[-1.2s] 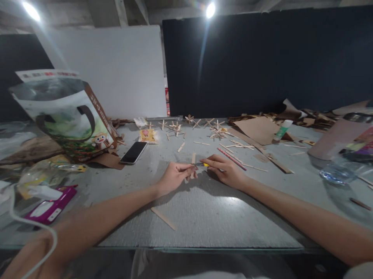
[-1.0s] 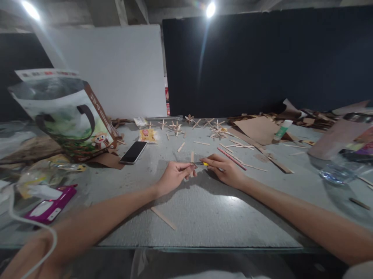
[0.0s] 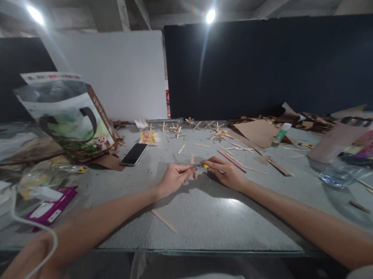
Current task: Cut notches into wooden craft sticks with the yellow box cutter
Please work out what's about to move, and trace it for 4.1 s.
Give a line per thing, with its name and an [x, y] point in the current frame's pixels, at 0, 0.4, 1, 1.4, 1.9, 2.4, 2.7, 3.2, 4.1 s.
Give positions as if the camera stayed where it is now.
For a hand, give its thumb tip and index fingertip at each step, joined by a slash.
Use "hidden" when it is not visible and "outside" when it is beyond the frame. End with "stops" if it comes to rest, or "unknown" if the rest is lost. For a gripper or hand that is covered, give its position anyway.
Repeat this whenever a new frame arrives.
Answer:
yellow and black box cutter: [209, 167] [209, 167] [209, 169] [209, 169] [208, 168] [208, 167] [209, 166] [215, 161] [208, 172]
left hand: [197, 168]/[195, 179] [197, 168]/[195, 180] [200, 171]/[197, 183] [200, 171]/[197, 183] [196, 168]/[195, 180] [194, 165]/[195, 177] [198, 170]/[196, 182] [196, 167]/[195, 179] [194, 165]/[187, 166]
right hand: [209, 169]/[198, 163] [209, 169]/[197, 163] [209, 170]/[197, 164] [208, 170]/[197, 164] [208, 170]/[197, 163] [208, 169]/[197, 163] [208, 167]/[198, 161] [212, 163]/[203, 157] [204, 174]/[196, 168]

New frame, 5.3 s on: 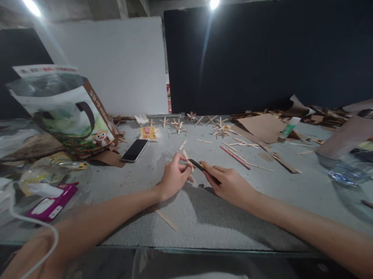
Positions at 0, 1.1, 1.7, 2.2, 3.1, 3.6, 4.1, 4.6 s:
yellow and black box cutter: [207, 172] [207, 174] [209, 177] [210, 177] [210, 181] stops
left hand: [194, 166]/[187, 163] [191, 167]/[192, 161] [192, 168]/[192, 160] [195, 163]/[191, 161] [192, 155]/[191, 166] stops
right hand: [205, 174]/[197, 163] [206, 176]/[198, 170] [203, 174]/[202, 180] [202, 172]/[202, 180] [200, 173]/[201, 183] stops

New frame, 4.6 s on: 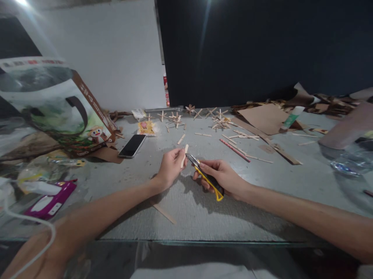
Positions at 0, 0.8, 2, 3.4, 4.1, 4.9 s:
yellow and black box cutter: [207, 177] [208, 175] [211, 173] [217, 163] [211, 170] [211, 171]
wooden craft stick: [184, 156] [186, 152] [187, 150] [198, 170] [198, 174] [197, 175]
left hand: [189, 148]/[185, 162] [190, 148]/[187, 160] [190, 148]/[187, 162] [199, 172]/[187, 183] [202, 187]/[201, 172] [202, 186]/[200, 173]
right hand: [198, 164]/[195, 177] [198, 162]/[195, 174] [200, 161]/[196, 166] [213, 162]/[208, 161] [207, 172]/[214, 174] [208, 174]/[214, 174]

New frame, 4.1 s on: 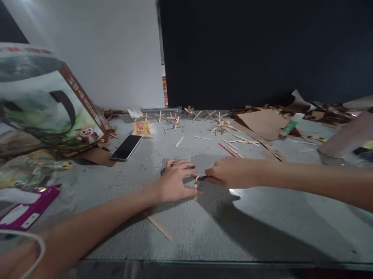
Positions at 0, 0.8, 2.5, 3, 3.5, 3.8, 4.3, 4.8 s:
yellow and black box cutter: [211, 177] [211, 178] [203, 179] [203, 180] [220, 180] [225, 181] [230, 189] [228, 202]
wooden craft stick: [196, 181] [196, 182] [193, 183] [195, 186] [198, 189] [198, 186] [196, 185] [195, 179]
left hand: [201, 196]/[200, 179] [202, 194]/[199, 180] [198, 194]/[200, 182] [200, 194]/[202, 184] [207, 191]/[195, 184] [207, 190]/[195, 183] [203, 188]/[196, 172] [198, 182]/[194, 166]
right hand: [207, 180]/[214, 181] [207, 181]/[214, 181] [209, 182]/[213, 188] [212, 183]/[214, 191] [210, 189]/[214, 189] [200, 187]/[214, 190] [204, 181]/[215, 191] [208, 191]/[215, 202]

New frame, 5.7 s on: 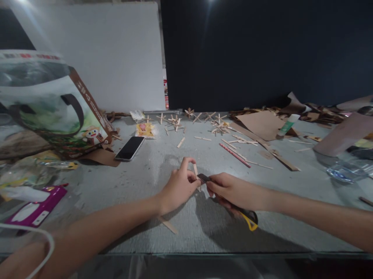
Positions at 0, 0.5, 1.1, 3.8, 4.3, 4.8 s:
yellow and black box cutter: [228, 201] [229, 196] [230, 194] [222, 187] stops
wooden craft stick: [197, 177] [195, 173] [196, 172] [187, 164] [191, 169] [196, 166]
left hand: [199, 181]/[197, 165] [197, 178]/[193, 163] [198, 175]/[198, 162] [190, 160]/[188, 157] [197, 159]/[192, 152] [199, 173]/[195, 148]
right hand: [205, 186]/[210, 194] [203, 180]/[209, 190] [207, 178]/[213, 186] [141, 222]/[143, 225] [191, 170]/[192, 163] [195, 164]/[196, 163]

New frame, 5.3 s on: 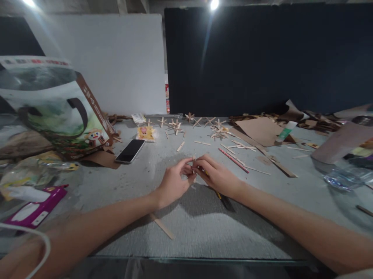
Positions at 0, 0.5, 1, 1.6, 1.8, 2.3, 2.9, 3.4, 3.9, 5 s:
wooden craft stick: [194, 168] [194, 168] [194, 169] [193, 171] [193, 172] [192, 169] [191, 167] [188, 160] [191, 164] [192, 169]
left hand: [196, 174]/[195, 160] [193, 173]/[195, 169] [194, 175]/[195, 175] [194, 174]/[194, 173] [195, 174]/[194, 173] [195, 172]/[193, 169] [193, 170]/[192, 168] [192, 165]/[187, 153] [193, 168]/[190, 152] [194, 171]/[192, 154]
right hand: [195, 171]/[189, 169] [196, 171]/[187, 157] [197, 172]/[188, 159] [196, 170]/[188, 161] [196, 168]/[188, 161] [194, 170]/[192, 168] [191, 163]/[193, 168] [193, 160]/[193, 165] [192, 163]/[193, 165] [194, 167]/[193, 169]

